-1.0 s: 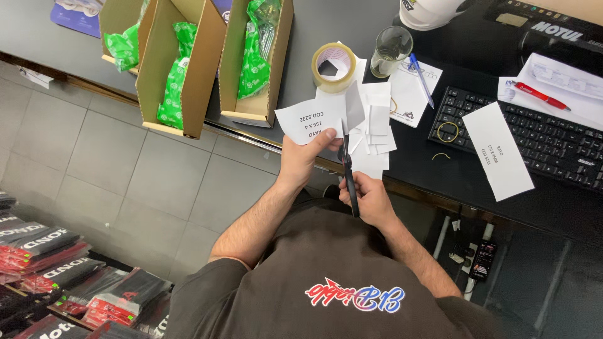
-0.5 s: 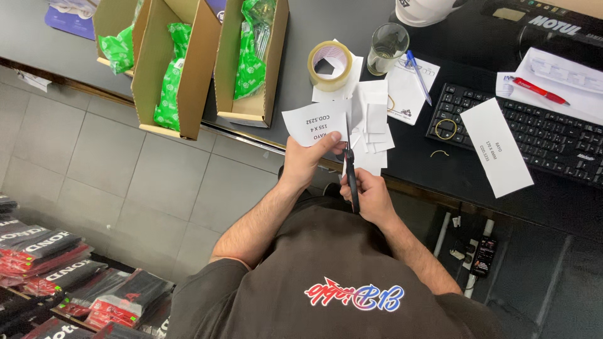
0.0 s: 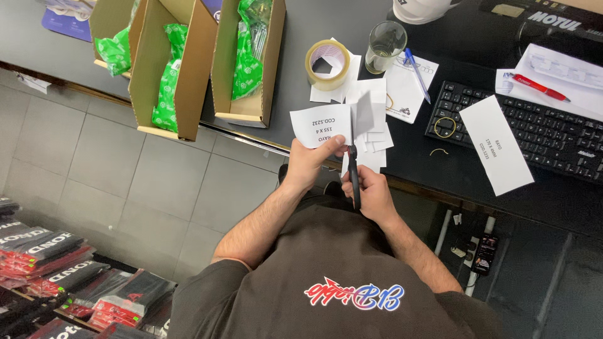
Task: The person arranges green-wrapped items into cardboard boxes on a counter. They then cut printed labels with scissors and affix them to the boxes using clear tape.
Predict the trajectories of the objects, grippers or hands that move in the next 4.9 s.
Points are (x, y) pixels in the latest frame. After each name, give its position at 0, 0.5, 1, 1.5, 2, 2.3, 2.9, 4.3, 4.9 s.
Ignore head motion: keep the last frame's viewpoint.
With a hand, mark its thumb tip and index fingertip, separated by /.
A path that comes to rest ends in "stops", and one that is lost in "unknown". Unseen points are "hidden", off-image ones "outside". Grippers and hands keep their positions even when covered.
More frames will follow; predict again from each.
black-handled scissors: (352, 155) (354, 153) (357, 152) (368, 142) (385, 135) (384, 137) (342, 166) stops
white paper label printed RAYO 155 X 4: (321, 125) (322, 123) (325, 125) (328, 129) (349, 146) (352, 146) (315, 101) (318, 105) (319, 112)
left hand: (345, 138)/(342, 140) (348, 133)/(346, 137) (346, 139)/(343, 140) (345, 143)/(340, 141) (341, 163)/(338, 160) (345, 154)/(342, 151) (321, 117)/(319, 116) (324, 119)/(322, 123) (324, 121)/(323, 122)
right hand: (340, 182)/(345, 182) (342, 178)/(346, 178) (349, 177)/(346, 180) (356, 163)/(354, 169) (357, 161)/(363, 160) (353, 160)/(362, 162) (332, 196)/(335, 185) stops

